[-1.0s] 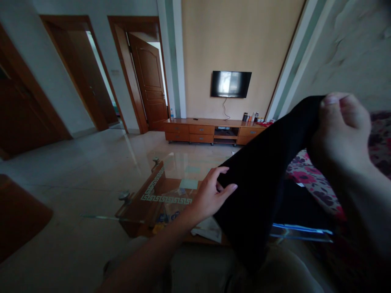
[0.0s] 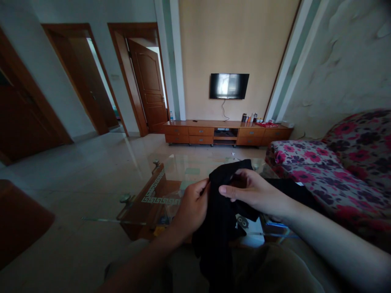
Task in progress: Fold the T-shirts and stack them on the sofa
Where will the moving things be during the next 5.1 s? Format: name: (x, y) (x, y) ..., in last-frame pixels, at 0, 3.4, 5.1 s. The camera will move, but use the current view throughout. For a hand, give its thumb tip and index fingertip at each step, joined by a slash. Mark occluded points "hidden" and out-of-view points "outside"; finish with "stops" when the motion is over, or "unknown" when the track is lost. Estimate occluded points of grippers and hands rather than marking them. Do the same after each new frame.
black T-shirt: (221, 212) (126, 203) (126, 203)
black T-shirt: (293, 192) (219, 214) (139, 176)
left hand: (214, 183)/(219, 193) (214, 180)/(213, 185) (160, 182)/(158, 184)
right hand: (224, 190)/(224, 183) (214, 168)/(220, 177) unknown

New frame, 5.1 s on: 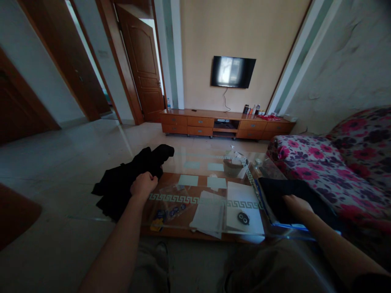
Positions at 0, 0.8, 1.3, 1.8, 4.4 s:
black T-shirt: (290, 199) (268, 179) (255, 167) (223, 211) (111, 193)
gray T-shirt: hidden hidden (295, 209) (295, 209) (239, 165)
left hand: (156, 178)/(153, 181) (159, 175)/(157, 178) (185, 165)/(186, 167) (212, 187)/(214, 183) (182, 161)/(183, 158)

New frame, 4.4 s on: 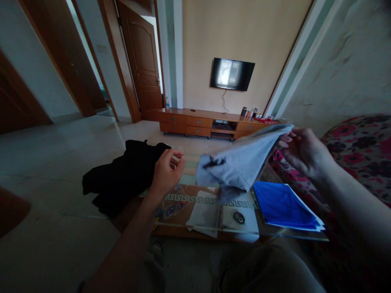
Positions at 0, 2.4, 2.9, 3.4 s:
gray T-shirt: (238, 164) (125, 165) stops
left hand: (184, 160)/(184, 156) (157, 169)/(149, 165) (159, 169)/(154, 164) (181, 161)/(183, 159)

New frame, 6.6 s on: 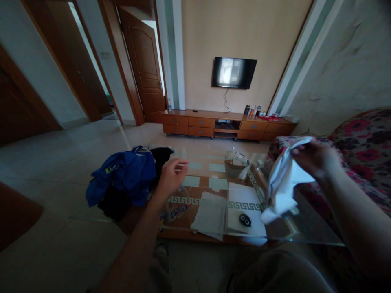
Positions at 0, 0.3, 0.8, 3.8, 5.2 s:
white T-shirt with black print: (275, 195) (247, 165) (251, 188) (228, 193) (244, 191)
left hand: (184, 166)/(185, 163) (220, 174)/(219, 157) (215, 169)/(213, 173) (202, 166)/(209, 166) (219, 184)/(217, 184)

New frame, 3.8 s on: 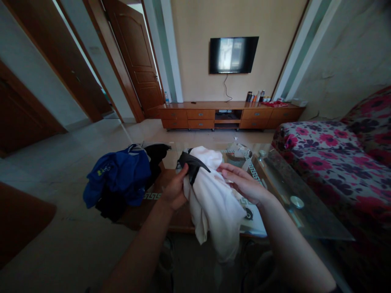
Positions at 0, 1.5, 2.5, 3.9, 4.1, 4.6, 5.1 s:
white T-shirt with black print: (211, 199) (228, 199) (206, 200) (199, 199) (201, 199) (208, 194) (212, 195)
left hand: (190, 165)/(199, 165) (209, 185)/(207, 184) (185, 166)/(186, 162) (189, 177)/(192, 170) (193, 178)/(195, 167) (189, 179)/(191, 166) (177, 185)/(189, 172)
right hand: (223, 172)/(216, 166) (234, 161)/(232, 168) (215, 181)/(216, 190) (212, 211)/(205, 193) (207, 204)/(204, 196) (233, 171)/(237, 168) (241, 171)/(236, 162)

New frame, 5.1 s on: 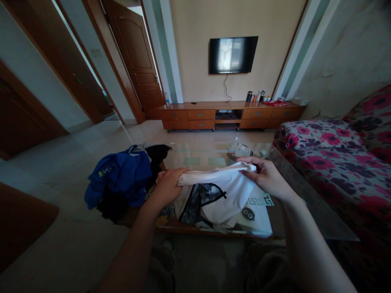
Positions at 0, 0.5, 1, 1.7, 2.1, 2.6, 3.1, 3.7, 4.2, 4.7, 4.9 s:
left hand: (178, 186)/(190, 172) (185, 184)/(192, 169) (181, 170)/(179, 156) (175, 165)/(176, 165) (177, 167)/(175, 165) (170, 162)/(168, 160) (167, 160)/(165, 160) (169, 165)/(170, 159) (166, 164)/(169, 163) (173, 165)/(173, 167) (170, 162)/(170, 163)
right hand: (242, 170)/(237, 162) (247, 165)/(242, 162) (246, 168)/(247, 170) (251, 162)/(253, 166) (251, 165)/(256, 165) (249, 171)/(250, 162) (253, 162)/(254, 163) (251, 170)/(251, 164) (250, 172)/(252, 172) (251, 170)/(247, 173) (252, 168)/(250, 174)

